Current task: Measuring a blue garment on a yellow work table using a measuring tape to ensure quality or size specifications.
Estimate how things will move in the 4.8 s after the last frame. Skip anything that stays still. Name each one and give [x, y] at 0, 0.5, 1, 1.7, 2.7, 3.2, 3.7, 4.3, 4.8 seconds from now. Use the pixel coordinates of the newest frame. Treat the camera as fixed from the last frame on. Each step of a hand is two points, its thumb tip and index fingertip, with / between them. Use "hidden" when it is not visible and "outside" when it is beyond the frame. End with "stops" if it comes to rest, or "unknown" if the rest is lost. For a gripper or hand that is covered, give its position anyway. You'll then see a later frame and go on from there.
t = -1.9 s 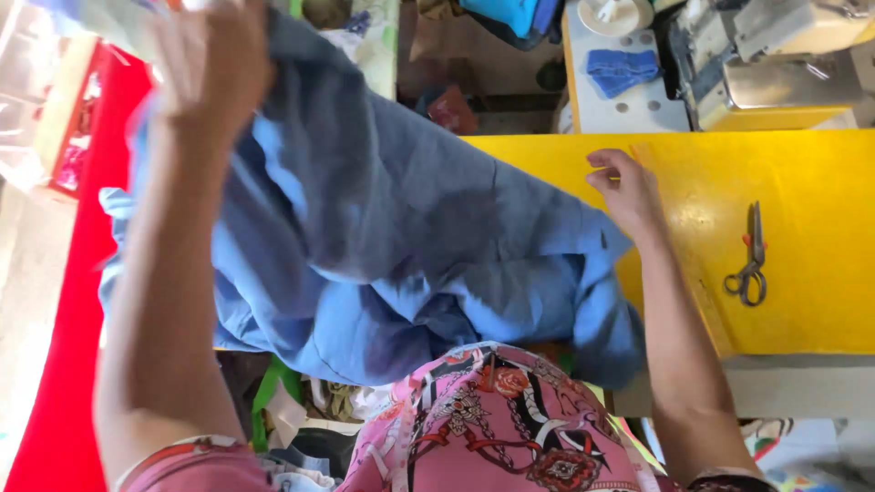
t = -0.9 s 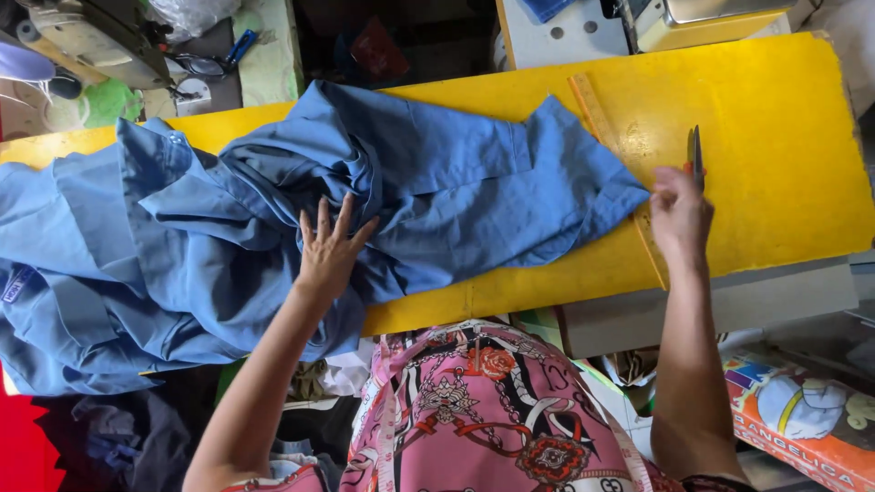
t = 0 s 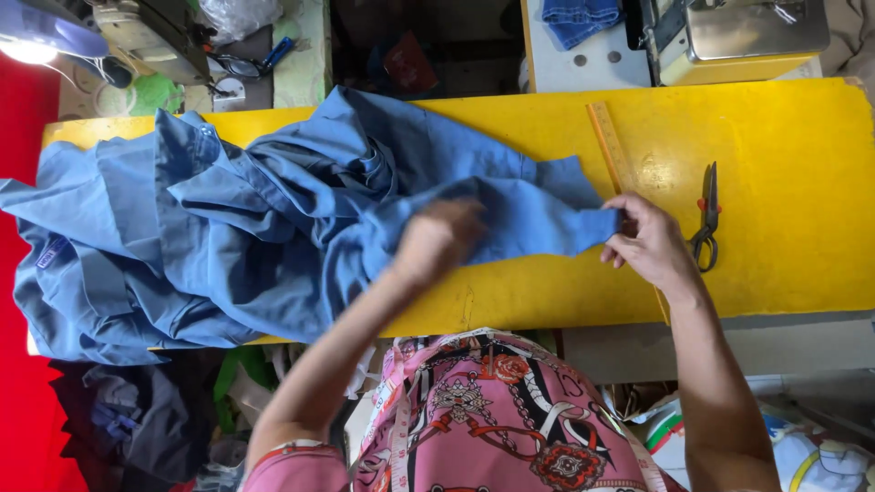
blue uniform shirt with crest: [376, 205] [364, 184] [353, 198] [323, 181] [311, 155] [272, 204] [379, 236] [378, 230] [385, 237]
left hand: [472, 223]/[470, 201] [388, 226]/[402, 199] [333, 176]/[337, 176] [89, 156]/[98, 133] [128, 105]/[139, 105] unknown
right hand: [604, 235]/[601, 213] [676, 141]/[698, 146] [643, 131]/[659, 140] [742, 106]/[771, 94] [645, 38]/[660, 23] [510, 250]/[505, 248] [685, 174]/[680, 171] [582, 194]/[587, 195] [392, 268]/[394, 225]

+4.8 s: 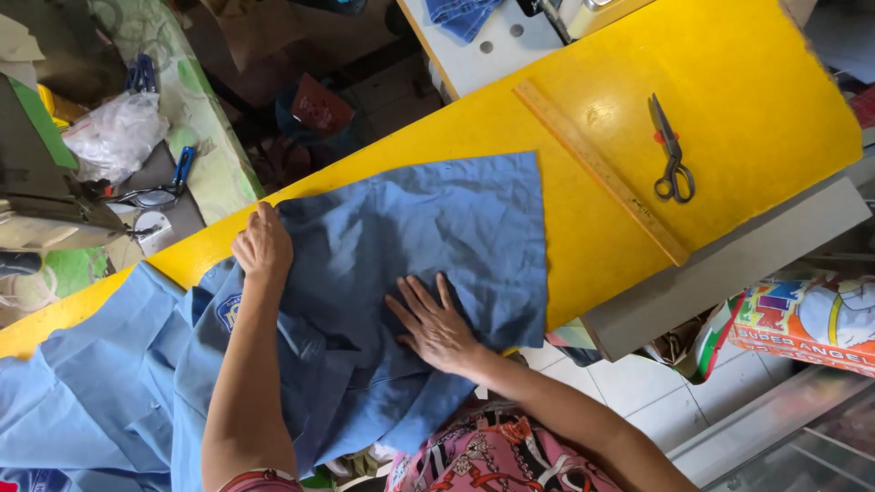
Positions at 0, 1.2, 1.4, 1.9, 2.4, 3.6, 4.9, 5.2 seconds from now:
blue uniform shirt with crest: [376, 301] [365, 306] [362, 302] [358, 309] stops
pink measuring tape: hidden [581, 427] [587, 428] [611, 395] [616, 392] [576, 259] [582, 190] [581, 186]
left hand: [273, 210]/[268, 219] [405, 245]/[383, 196] [409, 244]/[393, 198] unknown
right hand: [400, 337]/[384, 297] [527, 377]/[541, 370] [528, 385]/[518, 377] [593, 373]/[591, 368] [597, 371]/[590, 363] [620, 282]/[617, 270] [540, 144]/[540, 141] [534, 143]/[534, 138]

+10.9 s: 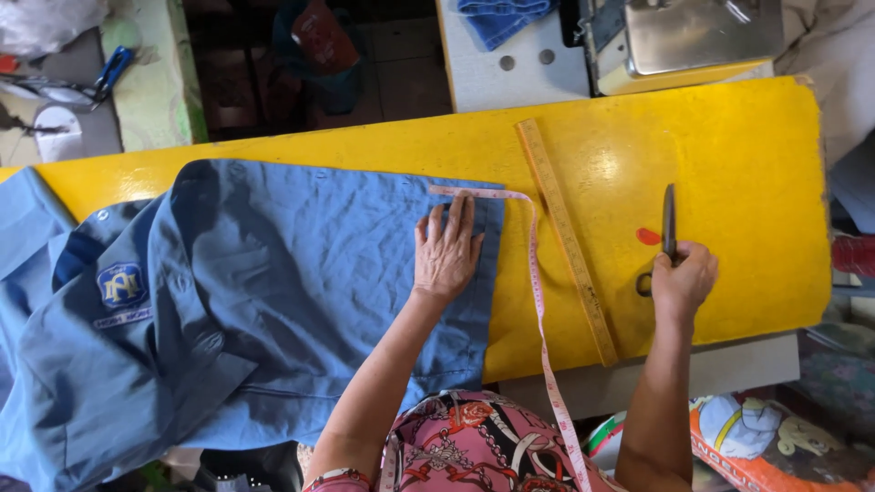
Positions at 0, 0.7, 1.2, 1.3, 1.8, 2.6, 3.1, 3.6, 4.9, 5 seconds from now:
pink measuring tape: [535, 273] [529, 266] [532, 284] [531, 284] [529, 280] [527, 280] [528, 275] [529, 270] [567, 275] [566, 276]
red tailor's chalk: [648, 236] [582, 205] [484, 184] [481, 184] [484, 179] [481, 180] [478, 166] hidden hidden hidden
right hand: [662, 254]/[680, 246] [579, 209]/[591, 201] [477, 183]/[484, 179] [474, 184]/[480, 180] [478, 182]/[480, 178] [475, 183]/[477, 179] [481, 168]/[482, 160] [485, 191]/[491, 176] [516, 194]/[515, 191] [516, 194]/[514, 191]

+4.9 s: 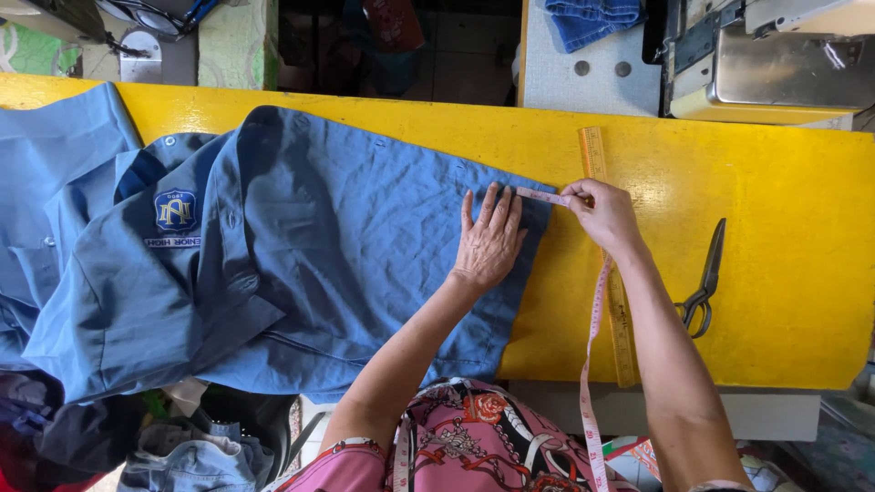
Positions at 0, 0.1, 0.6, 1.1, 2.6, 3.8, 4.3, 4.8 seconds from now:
pink measuring tape: [600, 287] [599, 288] [595, 291] [589, 296] [581, 316] [562, 344] [567, 318] [567, 334]
red tailor's chalk: hidden hidden hidden hidden hidden [524, 210] [565, 221] hidden
left hand: [525, 228]/[521, 195] [526, 228]/[522, 194] [525, 225]/[521, 188] [526, 226]/[521, 189] [520, 260]/[516, 226] [516, 260]/[513, 230] [516, 260]/[512, 228] [510, 275]/[507, 229]
right hand: [563, 198]/[563, 195] [563, 198]/[562, 195] [564, 197]/[563, 192] [565, 198]/[565, 195] [553, 231]/[554, 227] [511, 210]/[520, 208] [561, 204]/[561, 207] [551, 252]/[557, 243]

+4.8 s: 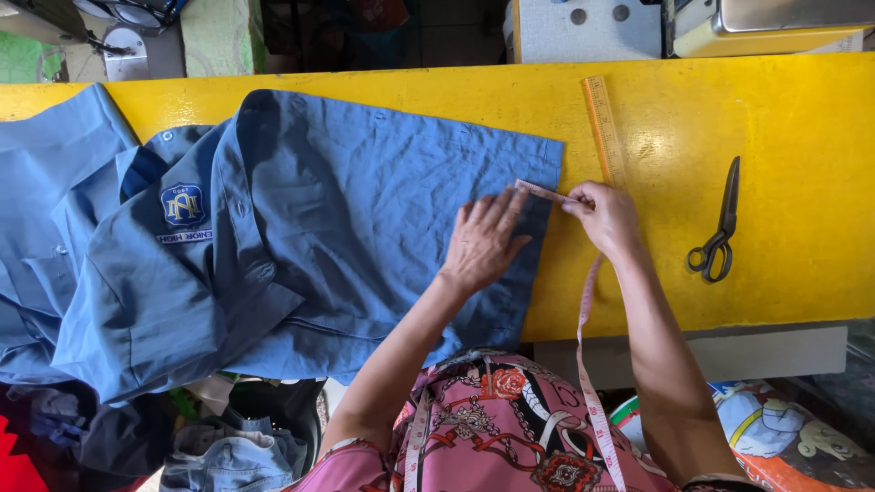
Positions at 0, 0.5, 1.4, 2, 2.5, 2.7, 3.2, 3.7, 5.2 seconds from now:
blue uniform shirt with crest: [308, 239] [308, 239] [308, 239] [308, 239] [308, 239] [308, 239] [308, 239] [314, 236] [317, 212]
pink measuring tape: [588, 290] [587, 320] [581, 320] [573, 332] [570, 335] [570, 336] [576, 322] [568, 347] [559, 294]
left hand: [527, 234]/[520, 188] [477, 233]/[458, 185] [524, 263]/[525, 235] [527, 267]/[523, 240] [524, 267]/[521, 247] [524, 266]/[522, 247] [525, 268]/[525, 236] [454, 263]/[446, 220] [526, 312]/[521, 256]
right hand: [563, 210]/[569, 200] [552, 237]/[555, 235] [561, 229]/[565, 223] [512, 226]/[523, 220] [507, 218]/[517, 213] [507, 217]/[516, 213] [560, 231]/[568, 225] [547, 258]/[547, 229] [552, 208]/[550, 202]

